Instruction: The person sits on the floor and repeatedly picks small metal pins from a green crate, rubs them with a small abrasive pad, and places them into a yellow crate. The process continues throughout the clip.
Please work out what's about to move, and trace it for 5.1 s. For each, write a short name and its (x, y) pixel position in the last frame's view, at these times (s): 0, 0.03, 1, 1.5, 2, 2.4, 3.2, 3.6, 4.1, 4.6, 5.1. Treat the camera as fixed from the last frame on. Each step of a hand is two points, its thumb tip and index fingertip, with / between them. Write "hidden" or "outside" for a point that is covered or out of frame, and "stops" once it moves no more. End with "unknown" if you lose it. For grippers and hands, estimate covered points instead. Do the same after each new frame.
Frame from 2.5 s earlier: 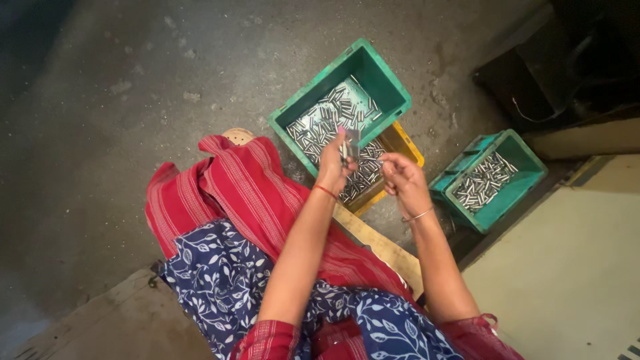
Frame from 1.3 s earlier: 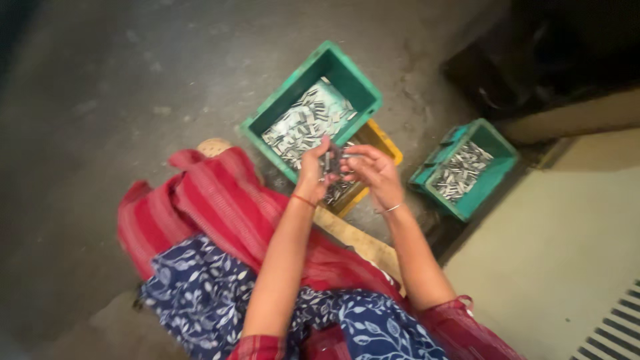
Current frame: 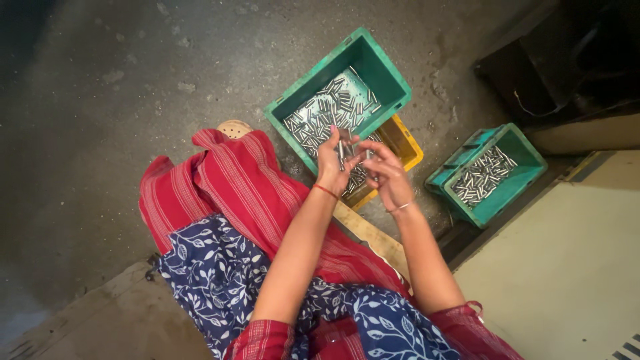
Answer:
flat slotted metal gauge plate: (345, 139) (346, 139) (346, 124) (348, 140) (358, 147) (342, 128) (343, 131) (354, 137) (358, 149) (341, 131) (346, 141)
small steel pin: hidden hidden hidden (365, 150) (367, 149) (380, 159) hidden hidden hidden hidden hidden
left hand: (331, 127)/(347, 134) (333, 126)/(349, 135) (331, 116)/(347, 127) (334, 119)/(351, 137) (348, 127)/(361, 143) (329, 117)/(347, 127) (326, 122)/(342, 134) (342, 121)/(348, 141) (351, 126)/(354, 143) (326, 120)/(341, 135) (339, 123)/(347, 139)
right hand: (368, 164)/(365, 148) (370, 161)/(368, 146) (372, 166)/(379, 152) (377, 154)/(371, 145) (372, 154)/(371, 146) (378, 162)/(375, 155) (355, 161)/(352, 149) (377, 142)/(377, 133) (363, 154)/(357, 149) (348, 163)/(355, 150) (365, 143)/(358, 140)

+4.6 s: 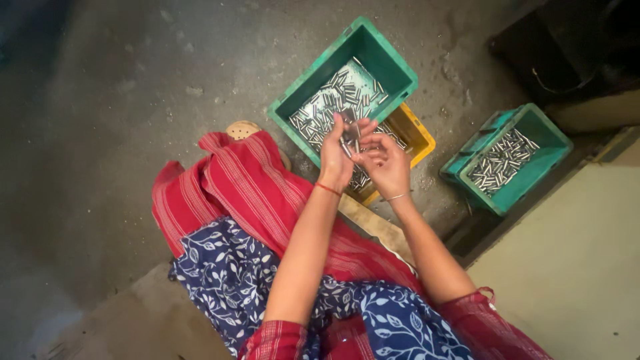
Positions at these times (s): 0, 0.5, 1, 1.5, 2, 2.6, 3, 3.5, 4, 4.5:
flat slotted metal gauge plate: (349, 125) (355, 135) (347, 127) (349, 131) (355, 131) (345, 121) (355, 126) (365, 132) (345, 111) (357, 114)
small steel pin: (357, 147) (365, 138) (389, 151) hidden hidden hidden hidden hidden hidden hidden
small steel pin: hidden hidden hidden hidden hidden hidden (362, 136) (378, 133) (391, 148) hidden
left hand: (332, 116)/(349, 129) (347, 117)/(356, 132) (332, 113)/(358, 120) (335, 117)/(355, 123) (343, 114)/(362, 119) (328, 109)/(352, 111) (345, 109)/(378, 117) (357, 112)/(368, 118) (339, 103)/(344, 103) (359, 139)/(359, 110)
right hand: (358, 157)/(364, 143) (373, 136)/(366, 133) (383, 156)/(389, 146) (351, 161)/(354, 150) (378, 134)/(373, 126) (400, 139)/(389, 144) (368, 147)/(371, 137) (380, 139)/(380, 131) (391, 154)/(392, 142) (366, 133)/(364, 132)

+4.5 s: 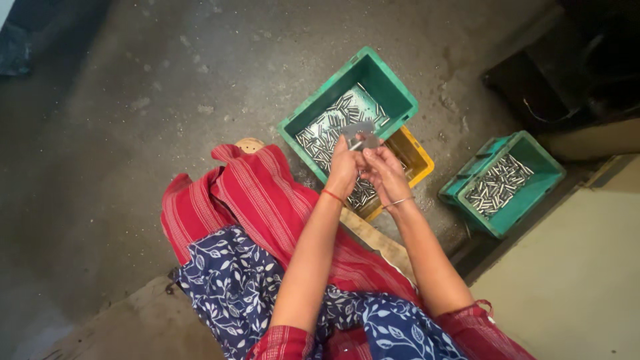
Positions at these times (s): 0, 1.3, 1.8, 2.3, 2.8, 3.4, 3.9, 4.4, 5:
flat slotted metal gauge plate: (361, 136) (371, 158) (380, 150) (375, 156) (372, 155) (335, 115) (346, 134) (358, 138) (377, 149)
left hand: (362, 159)/(363, 132) (371, 136)/(376, 146) (366, 141)/(380, 146) (369, 141)/(378, 152) (368, 140)/(375, 148) (324, 108)/(334, 115) (335, 127)/(343, 129) (346, 133)/(353, 130) (371, 142)/(376, 143)
right hand: (369, 154)/(367, 153) (376, 154)/(371, 150) (362, 171)/(365, 158) (393, 156)/(382, 153) (385, 168)/(382, 171) (356, 131)/(360, 116) (326, 158)/(333, 120) (333, 182)/(314, 147) (347, 198)/(322, 177)

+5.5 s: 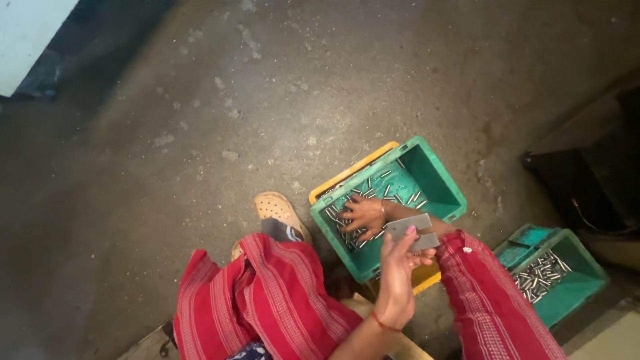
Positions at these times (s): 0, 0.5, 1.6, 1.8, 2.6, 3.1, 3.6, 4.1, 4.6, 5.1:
flat slotted metal gauge plate: (413, 233) (412, 214) (349, 170) (361, 175) (375, 184) (384, 190) (394, 212) (406, 221) (392, 206) (399, 212)
handful of steel pins: hidden (351, 204) (383, 179) (371, 193) (372, 191) (378, 207) (382, 229) (392, 234) (382, 224) (388, 231)
small steel pin: hidden hidden hidden hidden hidden (426, 197) (421, 228) (415, 223) hidden hidden
left hand: (410, 231)/(413, 229) (405, 214)/(403, 204) (332, 172)/(349, 167) (350, 162)/(374, 158) (369, 172)/(392, 174) (371, 174)/(381, 191) (383, 195)/(389, 215) (397, 200)/(399, 221) (379, 191)/(385, 210) (386, 195)/(393, 215)
right hand: (362, 243)/(339, 233) (348, 215)/(335, 202) (379, 156)/(370, 163) (383, 175)/(373, 173) (370, 194)/(369, 182) (432, 201)/(421, 189) (426, 230)/(414, 213) (419, 225)/(411, 218) (428, 251)/(430, 222) (430, 220)/(419, 210)

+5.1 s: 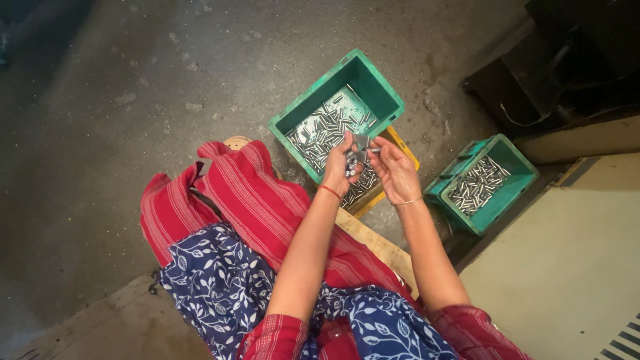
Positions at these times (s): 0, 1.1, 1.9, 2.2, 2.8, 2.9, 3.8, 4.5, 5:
right hand: (387, 148)/(378, 143) (352, 178)/(360, 166) (380, 155)/(375, 150) (376, 159)/(373, 150) (354, 178)/(350, 167) (355, 177)/(350, 170) (380, 167)/(390, 159) (376, 171)/(384, 165) (381, 155)/(377, 149)

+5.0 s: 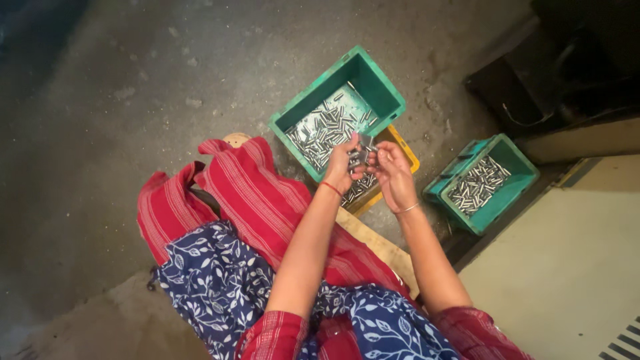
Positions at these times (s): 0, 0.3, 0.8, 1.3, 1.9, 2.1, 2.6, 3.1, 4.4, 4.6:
flat slotted metal gauge plate: (363, 147) (368, 150) (361, 138) (370, 147) (371, 143) (364, 143) (375, 154) (371, 142) (353, 139) (357, 142)
left hand: (353, 132)/(357, 149) (360, 132)/(361, 151) (353, 128)/(359, 133) (362, 130)/(365, 148) (361, 132)/(368, 144) (352, 129)/(359, 143) (371, 137)/(372, 152) (356, 127)/(363, 141) (342, 131)/(348, 143) (346, 133)/(353, 144)
right hand: (381, 153)/(377, 147) (376, 157)/(373, 150) (356, 164)/(361, 159) (379, 157)/(379, 149) (366, 165)/(371, 147) (375, 156)/(376, 149) (380, 162)/(383, 153) (358, 168)/(361, 151) (356, 177)/(354, 154) (359, 167)/(359, 159)

